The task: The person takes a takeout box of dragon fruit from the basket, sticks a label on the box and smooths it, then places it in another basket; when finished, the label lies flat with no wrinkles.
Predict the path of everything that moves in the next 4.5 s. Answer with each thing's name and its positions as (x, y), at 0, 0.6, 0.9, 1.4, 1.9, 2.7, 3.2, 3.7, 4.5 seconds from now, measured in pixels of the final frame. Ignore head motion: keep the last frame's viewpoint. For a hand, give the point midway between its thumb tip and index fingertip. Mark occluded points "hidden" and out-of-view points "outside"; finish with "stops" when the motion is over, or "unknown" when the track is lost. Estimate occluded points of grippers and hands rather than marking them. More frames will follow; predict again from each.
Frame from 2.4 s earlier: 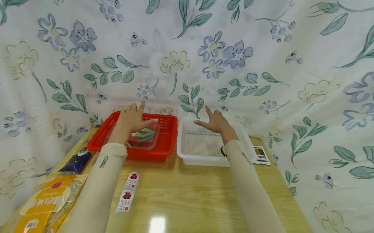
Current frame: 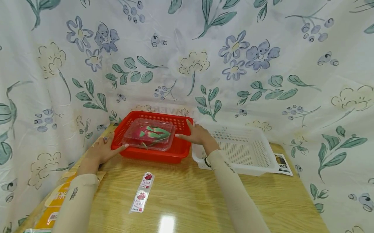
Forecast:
right hand: (178, 128) (173, 129) (168, 131) (163, 134) (161, 139) (161, 139) (160, 138) (158, 133) (159, 131)

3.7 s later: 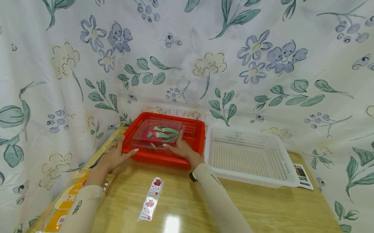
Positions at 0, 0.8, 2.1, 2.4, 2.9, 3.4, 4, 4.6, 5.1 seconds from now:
clear plastic box of dragon fruit: (159, 135) (158, 134) (161, 131) stops
left hand: (125, 142) (125, 142) (124, 143) (125, 144) (125, 136) (140, 129) stops
right hand: (169, 137) (170, 134) (174, 127) (178, 126) (178, 125) (178, 126) (177, 128) stops

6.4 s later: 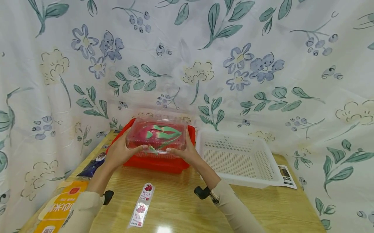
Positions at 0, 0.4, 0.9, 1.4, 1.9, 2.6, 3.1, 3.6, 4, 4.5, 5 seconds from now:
clear plastic box of dragon fruit: (157, 136) (158, 138) (160, 140) (160, 143) (162, 147) (165, 152) (166, 158) (166, 164) (169, 168) (176, 177) (179, 184)
left hand: (135, 135) (136, 137) (138, 139) (138, 143) (138, 148) (142, 153) (142, 158) (142, 164) (144, 169) (149, 178) (151, 187)
right hand: (174, 136) (176, 139) (178, 141) (179, 144) (181, 148) (185, 154) (187, 161) (189, 168) (192, 172) (198, 181) (201, 189)

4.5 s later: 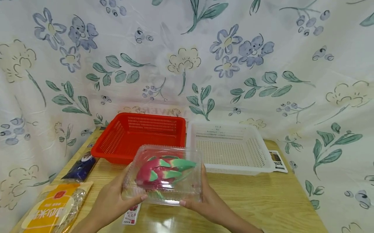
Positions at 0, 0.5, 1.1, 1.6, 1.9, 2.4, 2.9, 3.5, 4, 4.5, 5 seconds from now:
clear plastic box of dragon fruit: (164, 175) (168, 182) (171, 186) (173, 191) (174, 192) (175, 193) (178, 193) stops
left hand: (136, 177) (139, 186) (143, 191) (144, 197) (145, 198) (146, 198) (151, 197) (152, 198) (152, 197) (153, 199) (131, 189)
right hand: (186, 178) (190, 185) (194, 189) (196, 193) (197, 194) (199, 197) (200, 196) (201, 197) (201, 195) (202, 198) (202, 201)

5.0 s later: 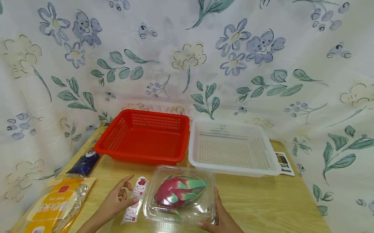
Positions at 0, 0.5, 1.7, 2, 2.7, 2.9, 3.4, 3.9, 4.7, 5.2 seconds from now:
label backing strip: (135, 199) (135, 199) (122, 207) (125, 208) (119, 211) (118, 209) (110, 207) (147, 225) (163, 228) (163, 225)
dragon fruit label sticker: (140, 186) (140, 186) (140, 186) (141, 188) (137, 189) (132, 186) (131, 179) (165, 193) (171, 207) (172, 205)
left hand: (133, 187) (129, 199) (123, 203) (125, 205) (129, 203) (129, 199) (132, 192) (162, 209) (175, 221) (174, 220)
right hand: (204, 202) (204, 203) (205, 204) (205, 204) (204, 205) (205, 206) (211, 191) (185, 200) (171, 205) (171, 204)

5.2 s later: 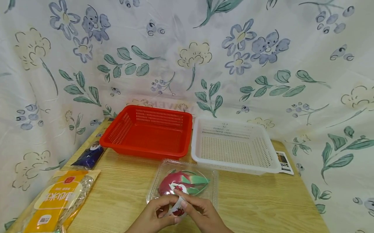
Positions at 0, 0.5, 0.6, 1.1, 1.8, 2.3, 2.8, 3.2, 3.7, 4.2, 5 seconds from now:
label backing strip: (178, 205) (176, 201) (174, 201) (155, 193) (132, 176) (142, 179) (143, 177) (143, 177) (143, 177) (143, 177) hidden
dragon fruit label sticker: (180, 194) (185, 183) (189, 182) (192, 172) (199, 163) (189, 171) (188, 173) (187, 175) (188, 175) stops
left hand: (178, 212) (172, 211) (169, 210) (143, 192) (130, 175) (140, 185) (133, 182) (149, 171) (179, 173) (181, 177) (169, 174)
right hand: (175, 196) (183, 187) (187, 182) (193, 170) (191, 168) (182, 175) (181, 178) (181, 179) (183, 178) (187, 177) (194, 180)

